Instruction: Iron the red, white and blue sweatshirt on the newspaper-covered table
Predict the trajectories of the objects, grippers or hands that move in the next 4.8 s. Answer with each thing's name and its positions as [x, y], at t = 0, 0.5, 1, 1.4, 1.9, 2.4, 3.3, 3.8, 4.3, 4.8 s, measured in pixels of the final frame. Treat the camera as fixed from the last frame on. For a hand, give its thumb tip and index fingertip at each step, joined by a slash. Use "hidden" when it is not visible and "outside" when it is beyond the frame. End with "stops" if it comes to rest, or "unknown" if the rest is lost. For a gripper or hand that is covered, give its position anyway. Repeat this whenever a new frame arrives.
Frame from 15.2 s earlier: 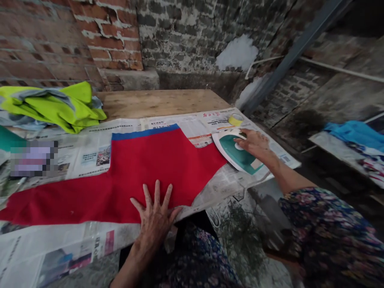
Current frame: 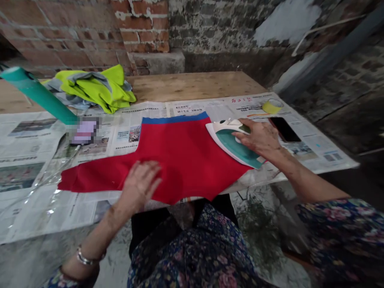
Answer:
teal and white iron: [234, 142] [188, 178] [142, 170] [164, 176] [164, 176] [145, 164] [96, 173] [93, 186] [134, 174] [165, 133]
left hand: [155, 178]/[160, 170] [171, 205]/[178, 200] [176, 209]/[180, 202] [86, 186]/[66, 185] [70, 185]/[69, 173] [187, 221]/[179, 193] [193, 214]/[185, 191] [191, 214]/[185, 192] [189, 210]/[183, 190] [188, 212]/[182, 190]
right hand: [234, 133]/[234, 123] [184, 173]/[173, 161] [135, 168]/[127, 157] [158, 170]/[149, 159] [157, 170]/[148, 160] [142, 160]/[128, 150] [79, 172]/[72, 161] [75, 189]/[70, 180] [128, 171]/[118, 158] [156, 125]/[155, 116]

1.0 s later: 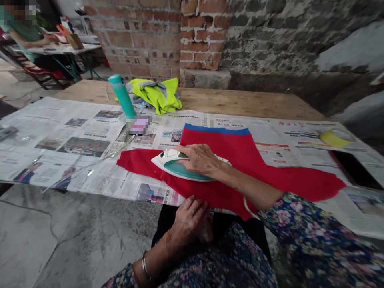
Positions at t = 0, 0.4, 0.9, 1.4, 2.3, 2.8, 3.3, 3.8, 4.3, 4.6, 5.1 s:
teal and white iron: [182, 166] [200, 176] [201, 176] [188, 160] [145, 157] [142, 167] [177, 166] [205, 138] [216, 160] [205, 188] [244, 193]
left hand: [205, 213]/[210, 207] [134, 166]/[121, 160] [124, 161]/[124, 152] [212, 229]/[210, 198] [219, 225]/[215, 198] [216, 224]/[214, 199] [214, 220]/[213, 197] [213, 221]/[213, 197] [152, 181]/[159, 169] [138, 168]/[142, 166] [133, 170]/[137, 169]
right hand: [177, 162]/[172, 150] [197, 169]/[189, 157] [196, 169]/[188, 158] [187, 156]/[176, 144] [135, 152]/[131, 143] [131, 164]/[128, 157] [173, 162]/[166, 149] [200, 129]/[199, 121] [210, 152]/[205, 140] [202, 182]/[191, 170] [243, 188]/[226, 177]

